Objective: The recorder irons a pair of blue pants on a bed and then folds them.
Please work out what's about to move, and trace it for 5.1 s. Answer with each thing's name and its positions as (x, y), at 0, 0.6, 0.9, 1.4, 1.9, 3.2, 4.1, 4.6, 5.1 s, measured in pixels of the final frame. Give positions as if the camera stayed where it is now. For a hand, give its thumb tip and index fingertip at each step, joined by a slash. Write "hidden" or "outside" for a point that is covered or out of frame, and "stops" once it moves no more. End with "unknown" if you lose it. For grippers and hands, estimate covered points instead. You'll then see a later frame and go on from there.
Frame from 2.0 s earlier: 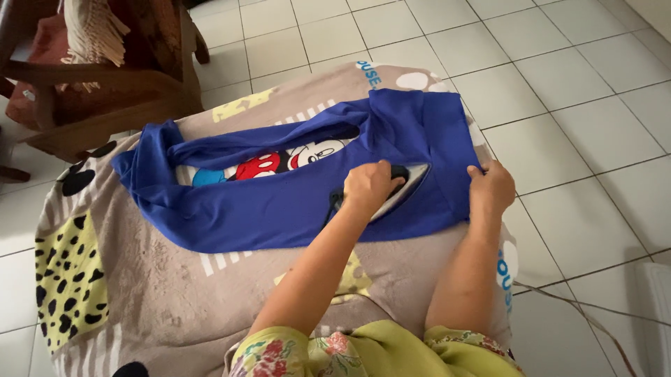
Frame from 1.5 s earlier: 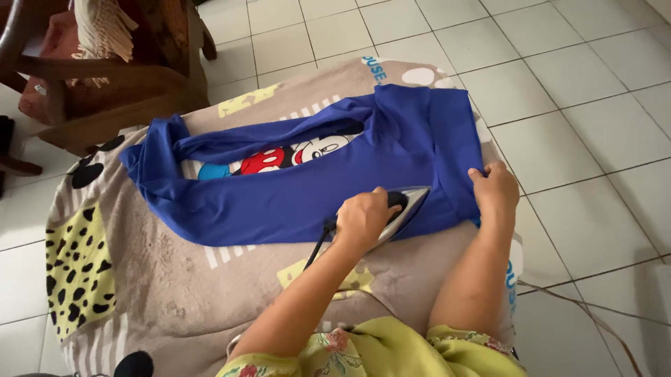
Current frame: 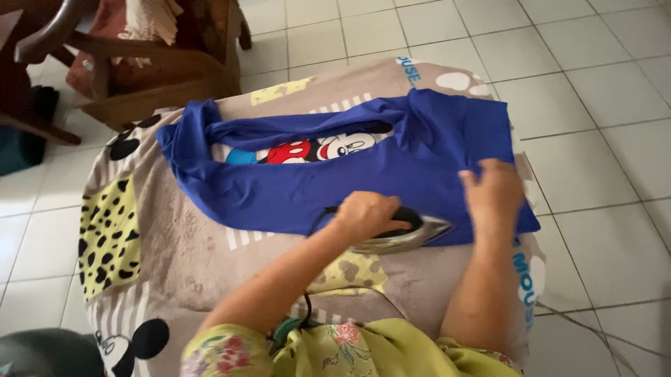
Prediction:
black and silver clothes iron: (401, 230) (276, 216) (306, 188) (334, 175) (266, 204) (339, 200) (248, 199) (299, 208) (299, 194)
left hand: (409, 225)/(388, 211) (282, 214)/(256, 208) (311, 184)/(289, 180) (343, 164)/(322, 159) (271, 193)/(247, 191) (350, 192)/(330, 183) (244, 182)/(227, 193) (300, 199)/(283, 206) (299, 182)/(283, 182)
right hand: (464, 173)/(486, 164) (345, 210)/(356, 178) (345, 209)/(363, 175) (348, 203)/(375, 170) (350, 202)/(373, 168) (392, 174)/(409, 152) (348, 204)/(360, 175) (348, 203)/(361, 174) (346, 204)/(354, 181)

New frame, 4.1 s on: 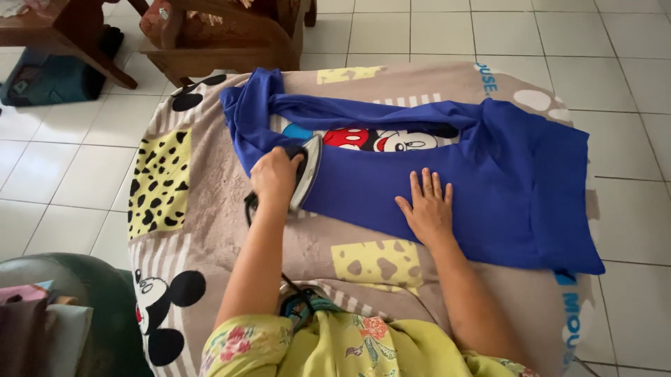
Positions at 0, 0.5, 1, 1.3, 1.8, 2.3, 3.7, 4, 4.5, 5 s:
black and silver clothes iron: (300, 173) (352, 192) (352, 178) (298, 198) (205, 164) (204, 162) (198, 168) stops
blue pants: (451, 176) (451, 176) (451, 176) (451, 176) (435, 154) (438, 152) (425, 171) (427, 188) (426, 187) (425, 174)
left hand: (301, 155)/(282, 162) (354, 183)/(335, 186) (355, 166)/(338, 163) (281, 190)/(278, 184) (199, 176)/(189, 173) (201, 178)/(184, 174) (224, 183)/(234, 184) (240, 225)/(234, 227) (292, 153)/(289, 158) (268, 199)/(253, 201)
right hand: (397, 199)/(415, 172) (397, 198)/(416, 171) (397, 199)/(409, 177) (373, 230)/(368, 205) (545, 197)/(541, 183) (453, 186)/(455, 176) (540, 167)/(528, 148) (539, 189)/(542, 176) (540, 190)/(541, 155) (527, 180)/(525, 164)

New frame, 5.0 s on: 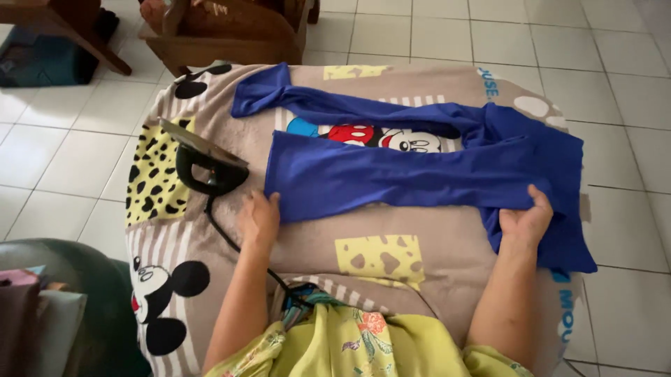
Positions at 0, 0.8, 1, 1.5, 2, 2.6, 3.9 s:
black and silver clothes iron: (209, 159) (209, 159) (209, 159) (209, 159) (209, 159) (209, 159) (284, 194)
blue pants: (435, 176) (442, 200) (442, 194) (445, 183) stops
left hand: (276, 195)/(260, 196) (297, 159)/(300, 155) (286, 153)/(286, 154) (351, 176)/(332, 150) (352, 182)/(331, 150) (338, 200)/(319, 168) (284, 179)/(268, 180)
right hand: (532, 186)/(530, 171) (489, 160)/(491, 148) (492, 172)/(498, 167) (380, 201)/(388, 169) (396, 222)/(377, 203) (350, 216)/(350, 185) (349, 224)/(358, 188)

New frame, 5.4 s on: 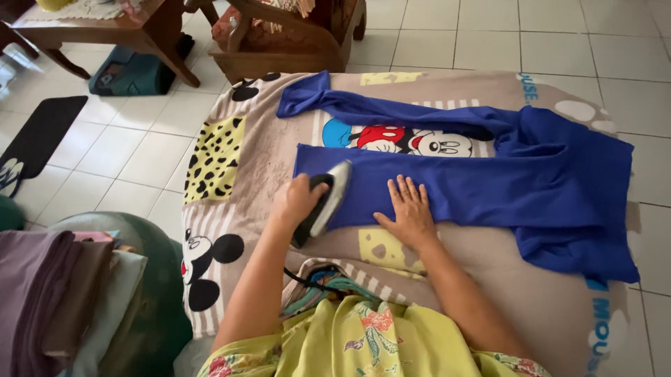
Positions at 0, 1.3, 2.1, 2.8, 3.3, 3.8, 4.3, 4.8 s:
black and silver clothes iron: (325, 201) (402, 177) (442, 172) (441, 194) (488, 174) (446, 210) (398, 220) (467, 219)
blue pants: (472, 186) (491, 180) (521, 178) (521, 178) (521, 178) (507, 175) (486, 183) (486, 178)
left hand: (322, 184)/(305, 187) (410, 172)/(391, 160) (455, 165)/(437, 154) (448, 185)/(425, 176) (503, 165)/(483, 154) (460, 205)/(444, 190) (402, 217)/(384, 202) (481, 215)/(457, 202)
right hand: (375, 215)/(392, 179) (597, 161)/(597, 169) (493, 174)/(522, 158) (497, 217)/(540, 188) (532, 222)/(527, 212) (549, 216)/(532, 218) (551, 220)/(538, 218) (560, 216)/(552, 215)

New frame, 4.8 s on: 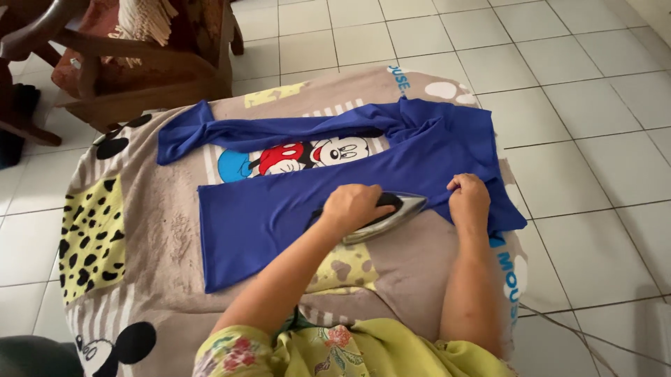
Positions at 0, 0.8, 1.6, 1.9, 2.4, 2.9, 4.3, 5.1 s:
black and silver clothes iron: (382, 215) (297, 177) (289, 232) (260, 190) (217, 198) (259, 207) (330, 234) (220, 194)
blue pants: (386, 173) (393, 180) (367, 184) stops
left hand: (392, 208)/(370, 200) (302, 166)/(285, 160) (293, 231)/(270, 224) (265, 179)/(244, 179) (212, 176)/(194, 184) (258, 187)/(243, 194) (339, 228)/(319, 221) (220, 180)/(200, 183)
right hand: (459, 185)/(453, 186) (459, 189)/(460, 178) (366, 199)/(382, 171) (366, 200)/(383, 173) (365, 199)/(381, 173) (367, 196)/(382, 171) (396, 174)/(401, 158) (315, 234)/(316, 203)

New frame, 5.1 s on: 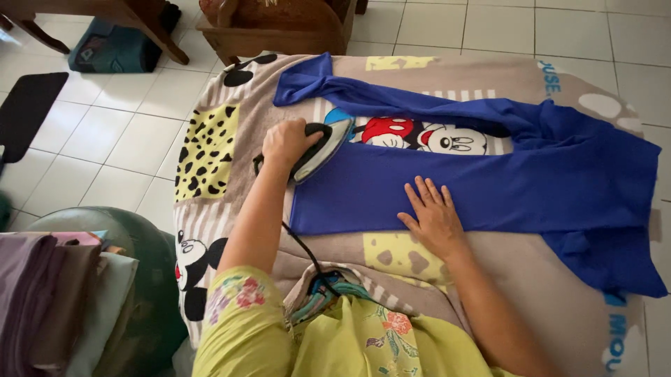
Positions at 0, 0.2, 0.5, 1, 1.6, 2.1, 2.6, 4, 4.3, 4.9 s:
black and silver clothes iron: (318, 148) (314, 143) (331, 175) (365, 148) (304, 164) (229, 133) (234, 146) (225, 150) stops
blue pants: (477, 183) (477, 183) (477, 183) (477, 183) (477, 183) (477, 183) (477, 183) (487, 191) (475, 204) (486, 186)
left hand: (322, 135)/(303, 133) (319, 126)/(300, 125) (333, 171)/(317, 160) (374, 138)/(357, 130) (307, 153)/(292, 147) (220, 148)/(214, 140) (230, 158)/(221, 152) (226, 190)/(226, 186) (356, 239)/(364, 210) (375, 142)/(375, 128)
right hand: (399, 214)/(408, 184) (401, 212)/(412, 180) (402, 210)/(419, 174) (404, 210)/(423, 173) (406, 207)/(423, 173) (404, 204)/(419, 172) (405, 203)/(418, 173) (445, 216)/(434, 196) (403, 233)/(385, 214) (430, 232)/(436, 200)

